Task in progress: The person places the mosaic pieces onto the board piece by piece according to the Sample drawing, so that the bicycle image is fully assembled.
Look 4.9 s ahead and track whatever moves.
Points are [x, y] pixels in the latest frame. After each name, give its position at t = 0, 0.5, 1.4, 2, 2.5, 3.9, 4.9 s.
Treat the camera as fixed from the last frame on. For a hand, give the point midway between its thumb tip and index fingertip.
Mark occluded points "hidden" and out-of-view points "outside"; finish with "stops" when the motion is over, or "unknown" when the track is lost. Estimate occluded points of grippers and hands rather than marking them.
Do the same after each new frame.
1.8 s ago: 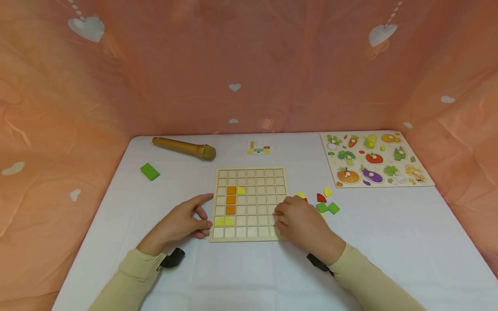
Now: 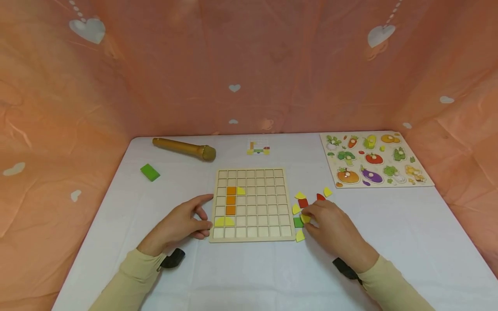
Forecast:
yellow quarter-circle mosaic piece: [306, 219] [263, 220] [218, 232] stops
right hand: [302, 221] [260, 222] [216, 233] [215, 232] [216, 231] [298, 199] [295, 198]

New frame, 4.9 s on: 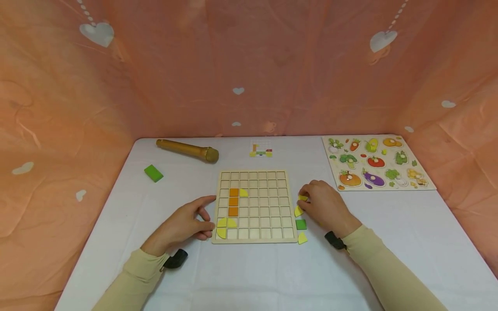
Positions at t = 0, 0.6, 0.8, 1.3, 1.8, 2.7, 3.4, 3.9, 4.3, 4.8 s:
yellow quarter-circle mosaic piece: [303, 199] [278, 202] [263, 208] [234, 226] [232, 231] stops
right hand: [297, 200] [273, 205] [257, 212] [232, 228] [228, 233] [231, 231] [266, 221] [300, 226] stops

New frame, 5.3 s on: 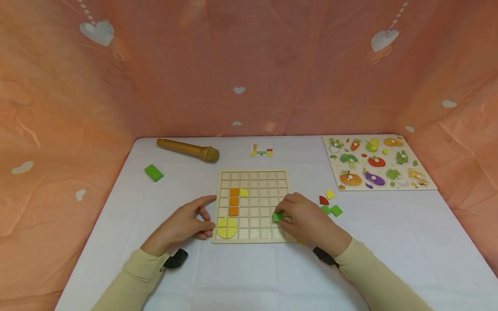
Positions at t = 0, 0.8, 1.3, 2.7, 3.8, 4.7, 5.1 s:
green square mosaic piece: [278, 217] [245, 222] stops
green square mosaic piece: [336, 211] [336, 211] [336, 211] hidden [338, 209] [294, 209] [262, 218]
right hand: [275, 220] [241, 224] [240, 224] [314, 216] [334, 212] [291, 211] [259, 220]

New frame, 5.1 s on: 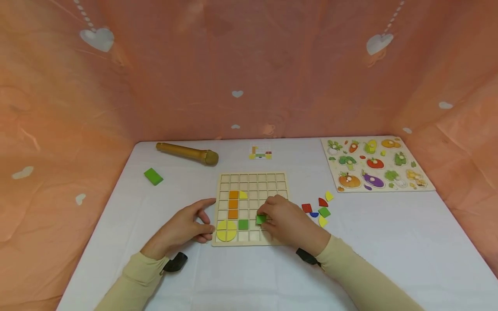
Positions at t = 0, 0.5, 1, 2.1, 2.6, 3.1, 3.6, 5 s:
green square mosaic piece: [324, 213] [324, 213] [324, 213] [324, 213] [324, 213] [326, 213] [327, 213] [266, 223]
right hand: [258, 222] [251, 225] [251, 226] [285, 215] [322, 213] [324, 216] [325, 216] [263, 225]

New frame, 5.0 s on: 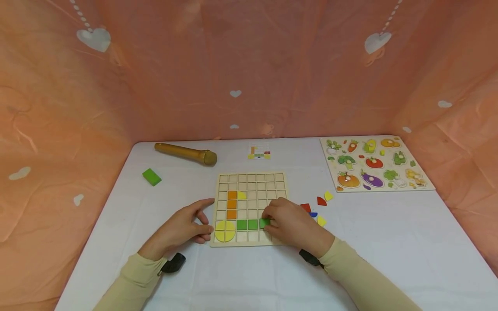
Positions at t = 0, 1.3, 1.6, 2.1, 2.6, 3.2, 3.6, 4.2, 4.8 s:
red quarter-circle mosaic piece: [321, 201] [321, 201] [321, 201] [321, 201] [316, 198] [318, 197] [302, 198] [274, 213] [273, 213]
right hand: [262, 225] [276, 217] [304, 211] [320, 206] [313, 203] [312, 202] [299, 202] [272, 215] [270, 217]

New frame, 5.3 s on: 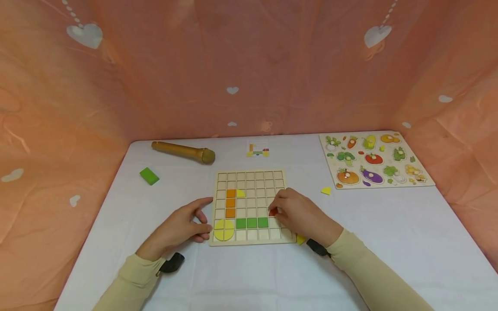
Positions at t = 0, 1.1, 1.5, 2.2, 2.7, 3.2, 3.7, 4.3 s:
red square mosaic piece: [305, 206] [305, 206] [305, 204] [295, 204] [284, 208] stops
right hand: [270, 215] [302, 208] [300, 208] [290, 207] [278, 212] [278, 213] [278, 213] [290, 203]

